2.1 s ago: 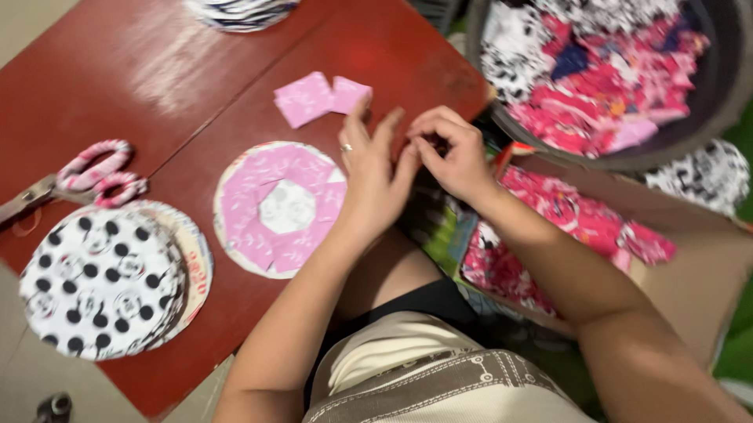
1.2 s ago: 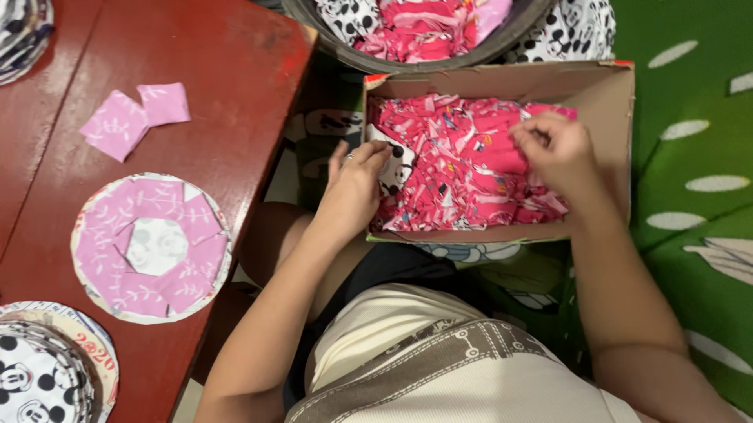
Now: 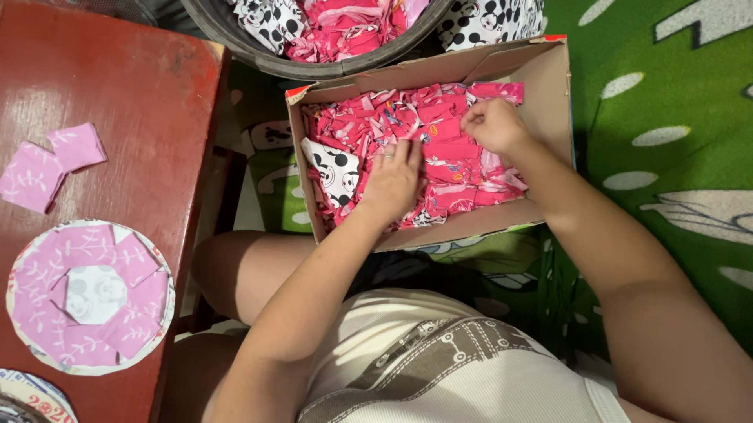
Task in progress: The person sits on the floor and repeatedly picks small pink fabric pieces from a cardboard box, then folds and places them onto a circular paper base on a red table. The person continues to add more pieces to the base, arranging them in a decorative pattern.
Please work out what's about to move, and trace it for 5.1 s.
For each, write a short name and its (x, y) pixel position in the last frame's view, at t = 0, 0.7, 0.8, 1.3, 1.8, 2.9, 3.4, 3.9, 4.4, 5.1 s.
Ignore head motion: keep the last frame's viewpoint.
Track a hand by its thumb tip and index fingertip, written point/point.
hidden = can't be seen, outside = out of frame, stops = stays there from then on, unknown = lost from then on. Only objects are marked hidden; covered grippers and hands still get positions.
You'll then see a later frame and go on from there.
pink fabric strip with orange and blue print: hidden hidden hidden hidden (413, 151) (367, 193) (343, 195) (250, 247) (140, 287) (122, 277)
left hand: (423, 180)/(413, 136) (415, 164)/(411, 142) (413, 167)/(416, 140) (413, 184)/(422, 146) (414, 164)/(409, 136) (361, 204)/(356, 186) (349, 210)/(341, 190) (214, 291)/(210, 289) (99, 345)/(92, 333) (81, 328)/(68, 325)
right hand: (467, 128)/(464, 126) (459, 135)/(463, 127) (463, 135)/(466, 126) (454, 136)/(463, 129) (424, 154)/(423, 142) (370, 197)/(368, 192) (359, 195)/(359, 188) (261, 235)/(257, 226) (139, 281)/(124, 285) (118, 269)/(95, 247)

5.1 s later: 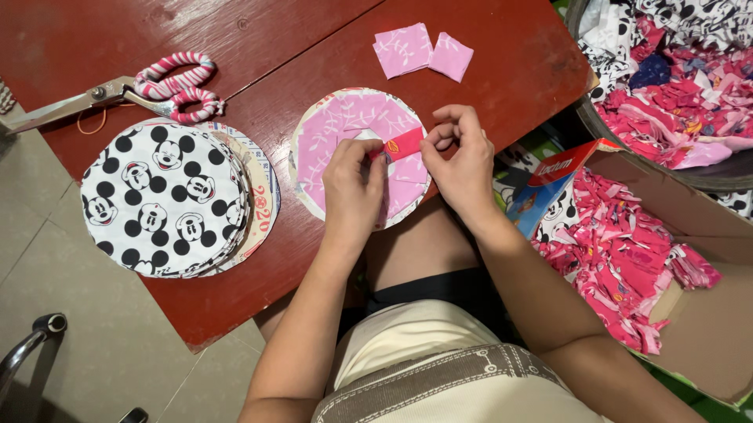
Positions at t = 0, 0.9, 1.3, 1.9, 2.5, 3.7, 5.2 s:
pink fabric strip with orange and blue print: (404, 145) (393, 149) (377, 155) (398, 123) stops
black-and-white Mickey fabric scrap: (560, 214) (560, 214) (560, 214) (560, 214) (560, 214) (689, 239) hidden
left hand: (382, 154)/(378, 145) (382, 156)/(376, 142) (351, 174)/(345, 155) (382, 204)/(361, 163) (491, 241)/(496, 227) (569, 237)/(570, 231) (557, 241)/(558, 233)
right hand: (424, 141)/(440, 117) (395, 188)/(409, 135) (373, 208)/(389, 141) (406, 194)/(410, 155) (627, 247)/(612, 247) (699, 246)/(703, 233) (579, 239)/(574, 240)

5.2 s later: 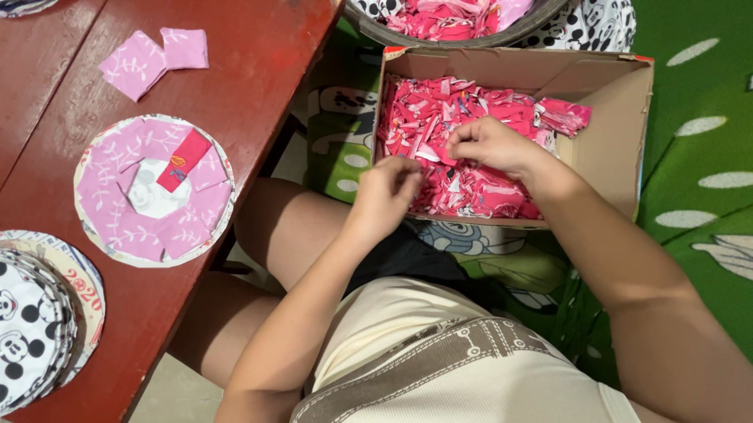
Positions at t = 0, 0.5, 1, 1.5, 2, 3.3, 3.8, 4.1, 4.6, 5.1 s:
crumpled pink fabric scrap: (447, 153) (426, 172) (426, 167) (484, 163) hidden hidden hidden hidden hidden hidden
left hand: (417, 175)/(417, 167) (418, 160)/(422, 162) (409, 165)/(410, 164) (421, 174)/(423, 154) (386, 164)/(389, 137) (367, 157)/(368, 140) (364, 158)/(361, 136) (360, 161)/(359, 138) (369, 155)/(369, 138) (368, 155)/(369, 140)
right hand: (452, 154)/(449, 158) (444, 165)/(443, 162) (444, 160)/(442, 154) (487, 156)/(488, 148) (467, 143)/(465, 119) (425, 140)/(421, 121) (403, 182)/(392, 147) (436, 127)/(425, 103) (432, 132)/(436, 116) (441, 119)/(440, 114)

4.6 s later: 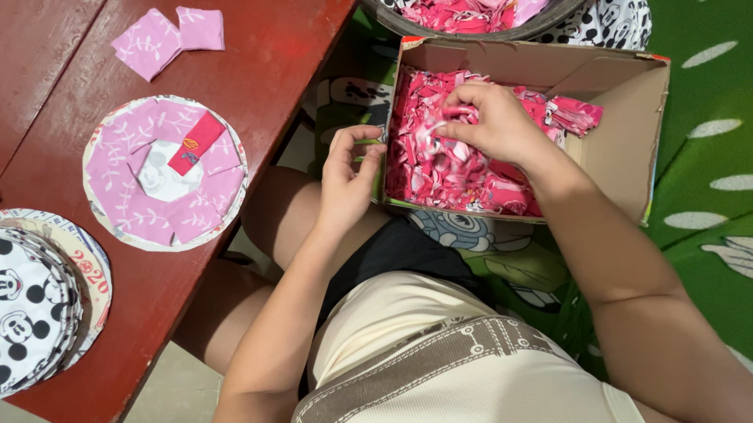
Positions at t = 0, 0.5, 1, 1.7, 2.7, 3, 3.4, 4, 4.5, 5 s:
tangled bunch of pink fabric strips: hidden hidden hidden (465, 129) (169, 136) (189, 115) (184, 108) (142, 109) stops
thin curled pink fabric strip: hidden hidden hidden hidden hidden hidden (144, 111) (142, 120) (117, 185) (106, 208)
left hand: (376, 150)/(378, 133) (375, 150)/(377, 135) (379, 149)/(383, 141) (404, 157)/(407, 148) (248, 230)/(231, 206) (223, 211)/(208, 189) (189, 174)/(180, 168) (134, 172)/(119, 164) (146, 197)/(120, 181) (137, 207)/(114, 197)
right hand: (442, 129)/(446, 113) (451, 117)/(450, 111) (462, 121)/(460, 117) (475, 119)/(475, 106) (202, 94)/(193, 78) (217, 59)/(216, 50) (226, 78)/(215, 75) (154, 101)/(156, 94) (141, 163)/(138, 158) (138, 203)/(132, 198)

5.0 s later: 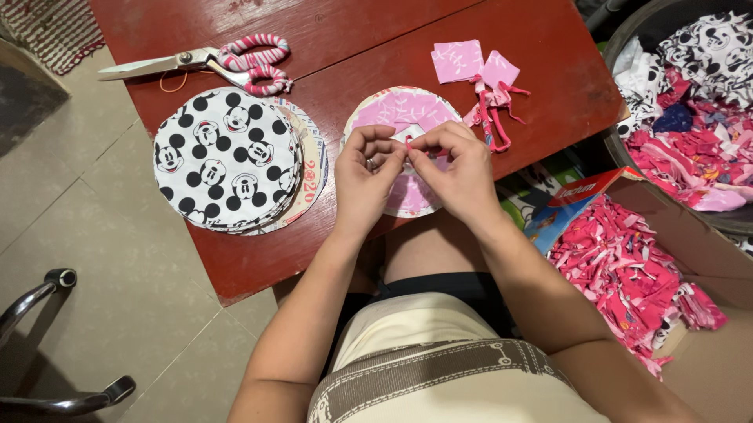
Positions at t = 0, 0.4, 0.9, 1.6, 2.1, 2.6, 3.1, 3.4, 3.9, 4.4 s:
thin curled pink fabric strip: (408, 145) (406, 146) (409, 146) (404, 151) (406, 151) (404, 149) (406, 152) (407, 154) (410, 158) (405, 161)
left hand: (401, 152)/(391, 133) (402, 151)/(385, 129) (405, 155)/(392, 130) (399, 155)/(379, 129) (403, 159)/(380, 126) (403, 158)/(381, 123) (404, 163)/(382, 129) (407, 165)/(386, 128) (407, 172)/(392, 129) (400, 170)/(383, 129)
right hand: (415, 153)/(414, 147) (413, 154)/(412, 149) (415, 153)/(418, 151) (412, 161)/(415, 154) (412, 161)/(414, 157) (410, 162)/(413, 154) (418, 161)/(419, 161) (415, 164)/(420, 162) (416, 167)/(420, 168) (414, 172)/(419, 171)

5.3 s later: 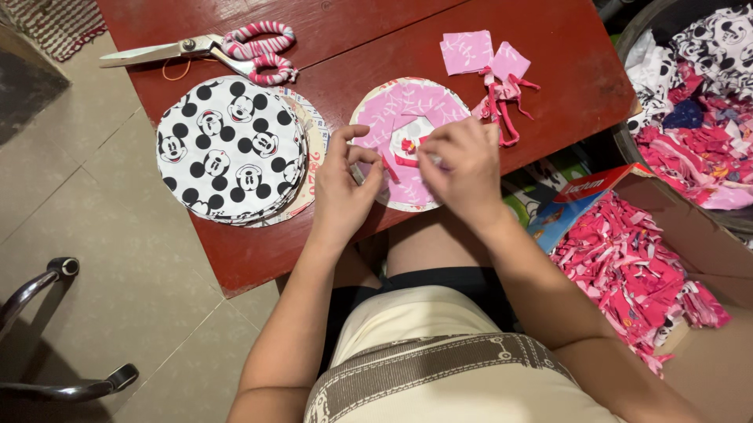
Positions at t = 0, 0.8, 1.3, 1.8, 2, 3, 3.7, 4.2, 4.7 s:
tangled bunch of pink fabric strips: (502, 101) (502, 101) (502, 101) (502, 101) (502, 101) (507, 104) (528, 118) (560, 119) (560, 119)
thin curled pink fabric strip: (402, 160) (406, 160) (410, 157) (412, 158) (416, 159) (422, 165) (415, 160) (410, 156) hidden
short pink patterned fabric piece: hidden hidden hidden hidden hidden hidden (528, 94) (533, 110) (469, 151)
left hand: (378, 163)/(365, 129) (395, 167)/(389, 151) (400, 159)/(397, 134) (400, 148)/(400, 134) (404, 154)/(408, 142) (410, 180)/(423, 152) (467, 163)/(466, 148) (496, 135)/(500, 120) (458, 149)/(462, 150)
right hand: (419, 154)/(422, 154) (425, 151)/(419, 139) (419, 142)/(416, 138) (423, 143)/(422, 138) (420, 140)/(419, 134) (496, 120)/(497, 115) (545, 92)/(546, 89) (548, 95)/(545, 98) (479, 138)/(482, 132)

